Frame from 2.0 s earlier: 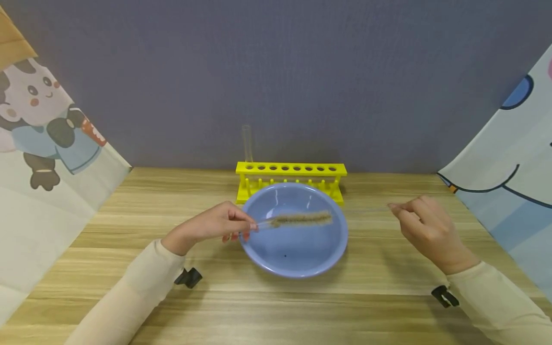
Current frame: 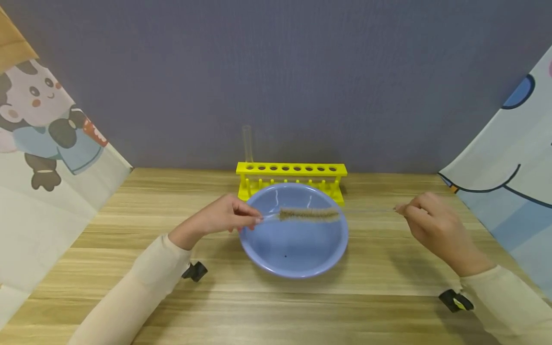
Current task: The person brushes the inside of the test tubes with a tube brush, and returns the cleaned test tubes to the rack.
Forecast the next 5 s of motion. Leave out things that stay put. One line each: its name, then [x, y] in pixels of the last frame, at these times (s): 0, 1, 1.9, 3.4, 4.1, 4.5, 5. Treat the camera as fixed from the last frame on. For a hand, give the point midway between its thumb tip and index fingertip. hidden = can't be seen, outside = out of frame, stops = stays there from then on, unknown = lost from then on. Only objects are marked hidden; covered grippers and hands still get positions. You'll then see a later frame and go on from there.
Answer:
clear glass test tube: [238, 220] [240, 219] [243, 219] [251, 226] stops
wire tube brush with tan bristles: [340, 214] [327, 221] [316, 221] [303, 221] [294, 227] [290, 228] [283, 227]
left hand: [261, 223] [268, 223] [272, 223] [274, 232] [277, 236] [280, 235] [282, 234]
right hand: [410, 216] [391, 232] [378, 236] [367, 220] [359, 224] [355, 227] [346, 232]

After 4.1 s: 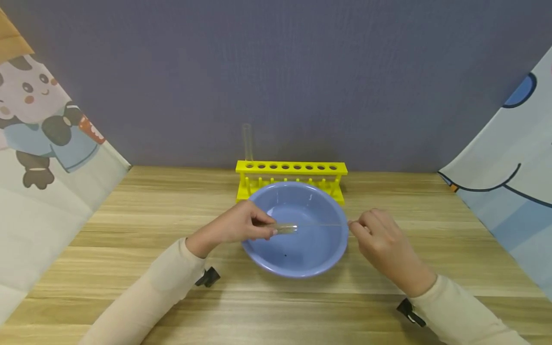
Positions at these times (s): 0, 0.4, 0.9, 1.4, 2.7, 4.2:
clear glass test tube: [251, 228] [250, 229] [250, 228] [254, 226] [261, 223] [264, 225]
wire tube brush with tan bristles: [295, 227] [291, 228] [283, 227] [278, 224] [268, 223] [276, 223]
left hand: [278, 236] [281, 235] [283, 234] [287, 229] [295, 226] [291, 228]
right hand: [361, 225] [357, 228] [348, 232] [342, 228] [328, 230] [343, 224]

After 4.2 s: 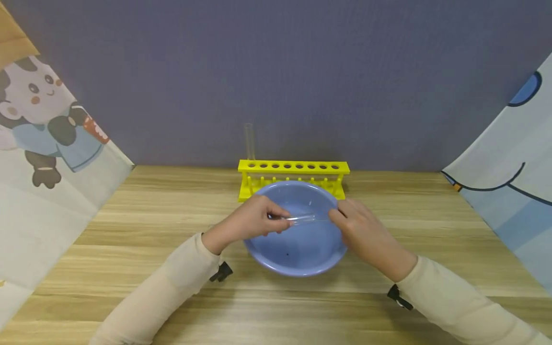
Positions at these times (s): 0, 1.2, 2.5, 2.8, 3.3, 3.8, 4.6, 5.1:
clear glass test tube: [266, 224] [255, 219] [241, 217] [237, 217] [234, 218] [230, 217] [234, 219] [237, 219]
wire tube brush with tan bristles: [278, 222] [293, 222] [316, 218] [324, 218] [332, 218] [344, 216] [342, 220] [330, 220]
left hand: [293, 228] [285, 227] [273, 222] [268, 225] [265, 224] [260, 223] [267, 226] [269, 227]
right hand: [345, 224] [355, 229] [379, 227] [387, 225] [396, 225] [411, 222] [405, 221] [392, 226]

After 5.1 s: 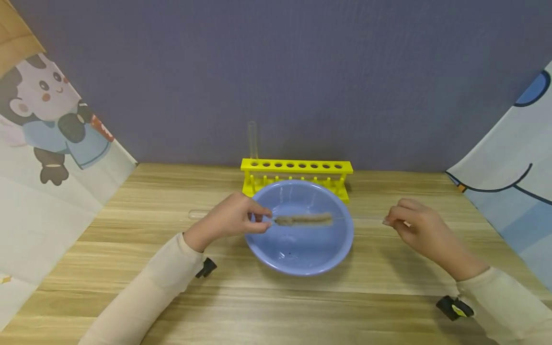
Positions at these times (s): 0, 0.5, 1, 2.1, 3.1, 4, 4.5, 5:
clear glass test tube: [240, 218] [241, 217] [244, 218] [247, 220] [253, 223] [260, 226] stops
wire tube brush with tan bristles: [332, 219] [321, 223] [309, 225] [291, 222] [274, 223] [265, 226] stops
left hand: [272, 226] [273, 225] [276, 225] [278, 226] [282, 230] [292, 234] [293, 235] [296, 238]
right hand: [393, 226] [381, 237] [369, 245] [354, 234] [338, 232] [328, 234] [324, 237] [327, 243]

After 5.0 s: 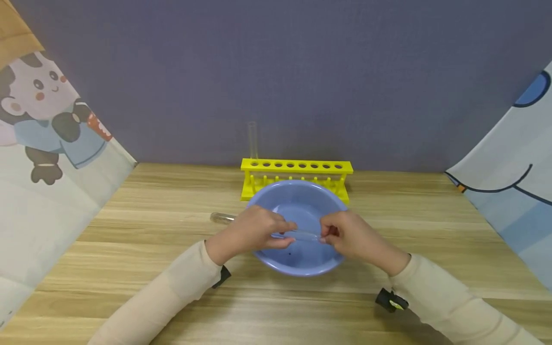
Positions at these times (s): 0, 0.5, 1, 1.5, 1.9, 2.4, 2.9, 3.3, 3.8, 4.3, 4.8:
clear glass test tube: [264, 228] [265, 227] [262, 228] [257, 230] [253, 228] [250, 224] [246, 222] [243, 224] [241, 225] [238, 224] [228, 209]
wire tube brush with tan bristles: [268, 229] [271, 228] [279, 228] [288, 230] [295, 230] [301, 231] [307, 229] [312, 225] [323, 222] [335, 219] [344, 217]
left hand: [296, 239] [298, 236] [295, 236] [288, 238] [285, 236] [282, 234] [279, 232] [275, 230] [271, 232] [267, 230] [253, 209]
right hand: [328, 244] [333, 234] [345, 235] [349, 238] [357, 238] [363, 246] [370, 244] [373, 235] [387, 224] [399, 218] [410, 218]

